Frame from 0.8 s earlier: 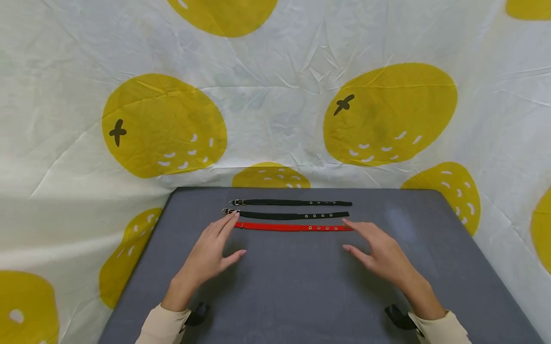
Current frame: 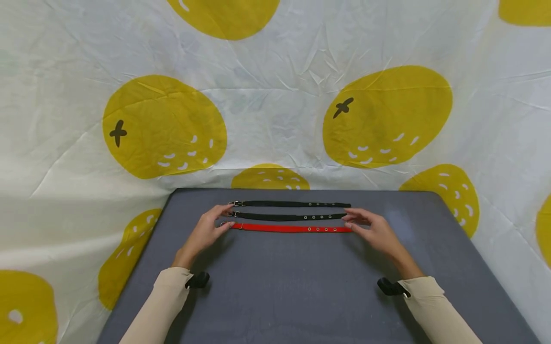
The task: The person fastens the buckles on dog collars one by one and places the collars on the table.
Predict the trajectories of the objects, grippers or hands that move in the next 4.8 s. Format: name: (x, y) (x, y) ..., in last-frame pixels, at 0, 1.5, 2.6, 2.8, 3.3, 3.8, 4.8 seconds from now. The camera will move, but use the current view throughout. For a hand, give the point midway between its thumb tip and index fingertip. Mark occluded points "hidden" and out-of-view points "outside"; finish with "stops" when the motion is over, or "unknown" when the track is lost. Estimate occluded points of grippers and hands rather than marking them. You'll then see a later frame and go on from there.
left hand: (238, 216) (238, 205) (242, 208) (242, 209) (242, 200) (236, 196) (233, 198)
right hand: (352, 220) (351, 206) (349, 208) (349, 209) (351, 207) (351, 203) (360, 200)

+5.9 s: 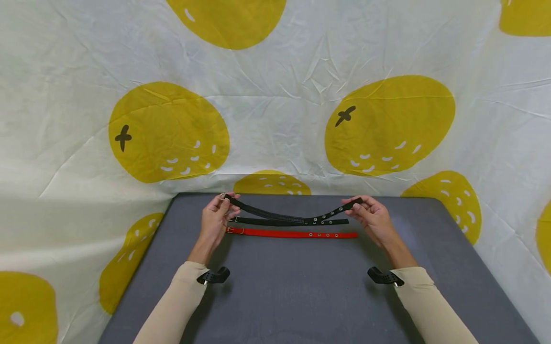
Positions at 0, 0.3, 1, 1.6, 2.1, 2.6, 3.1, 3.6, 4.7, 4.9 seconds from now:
black dog collar: (291, 219) (290, 219) (289, 227) (289, 238) (290, 239) (291, 238) (291, 238) (291, 247) stops
left hand: (236, 196) (235, 197) (248, 196) (259, 193) (277, 199) (290, 206) (296, 210) (298, 212) (292, 208) (292, 207)
right hand: (359, 205) (356, 203) (342, 202) (324, 205) (309, 210) (300, 213) (300, 213) (299, 219) stops

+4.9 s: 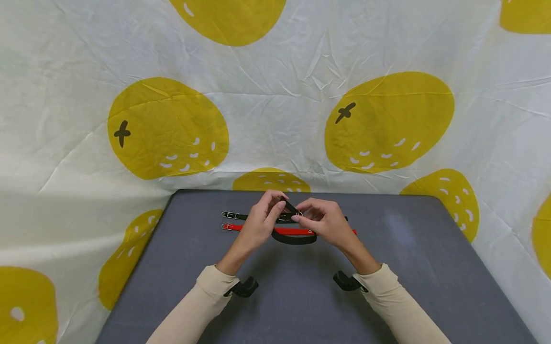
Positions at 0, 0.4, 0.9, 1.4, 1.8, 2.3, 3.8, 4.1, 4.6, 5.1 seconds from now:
black dog collar: (293, 240) (289, 238) (291, 244) (288, 251) (288, 253) (287, 257) (288, 250) (288, 248) (293, 248) (289, 243)
left hand: (292, 202) (291, 200) (296, 216) (300, 220) (296, 218) (295, 218) (293, 214) (292, 214) (294, 217) (285, 210)

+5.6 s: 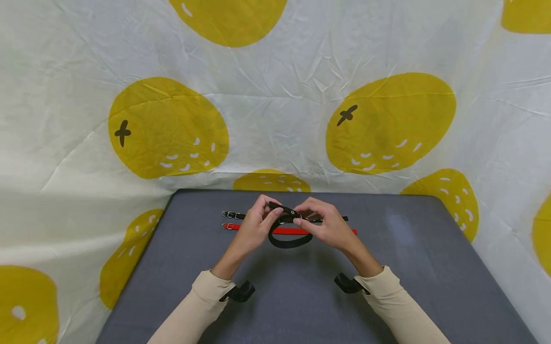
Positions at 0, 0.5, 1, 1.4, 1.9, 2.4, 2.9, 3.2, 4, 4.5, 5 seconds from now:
black dog collar: (289, 245) (287, 240) (293, 254) (294, 252) (295, 253) (295, 256) (296, 262) stops
left hand: (287, 210) (295, 218) (299, 230) (297, 222) (302, 227) stops
right hand: (299, 220) (299, 220) (305, 235) (306, 233) (306, 232) (307, 230) (307, 229) (308, 228) (312, 233) stops

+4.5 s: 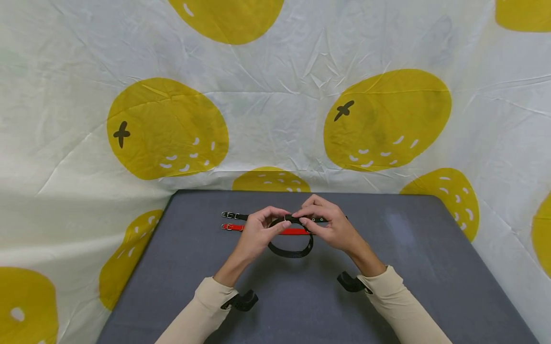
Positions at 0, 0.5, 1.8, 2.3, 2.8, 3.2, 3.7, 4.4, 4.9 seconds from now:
left hand: (295, 220) (297, 221) (294, 219) (290, 219) (286, 216) (292, 215) (290, 215) (288, 217) (278, 221)

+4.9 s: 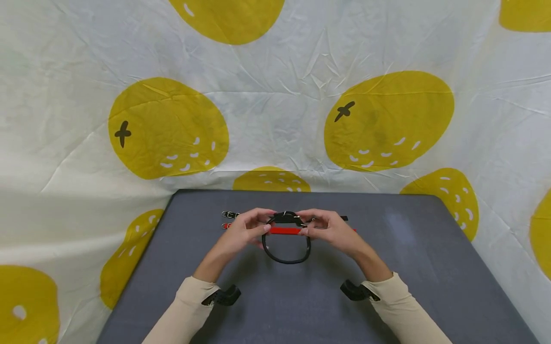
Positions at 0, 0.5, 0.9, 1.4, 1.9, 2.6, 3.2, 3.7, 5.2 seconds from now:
black dog collar: (286, 262) (273, 272) (260, 278) (246, 283) (234, 290) (232, 297) stops
black dog collar: (286, 220) (286, 220) (286, 220) (286, 220) (286, 220) (286, 220) (286, 220) (286, 220) (287, 205)
left hand: (279, 221) (264, 233) (252, 240) (239, 248) (229, 255) (226, 255) (244, 225) (242, 215) (237, 208)
right hand: (305, 224) (291, 235) (282, 243) (267, 251) (255, 260) (263, 258) (300, 237) (332, 220) (345, 211)

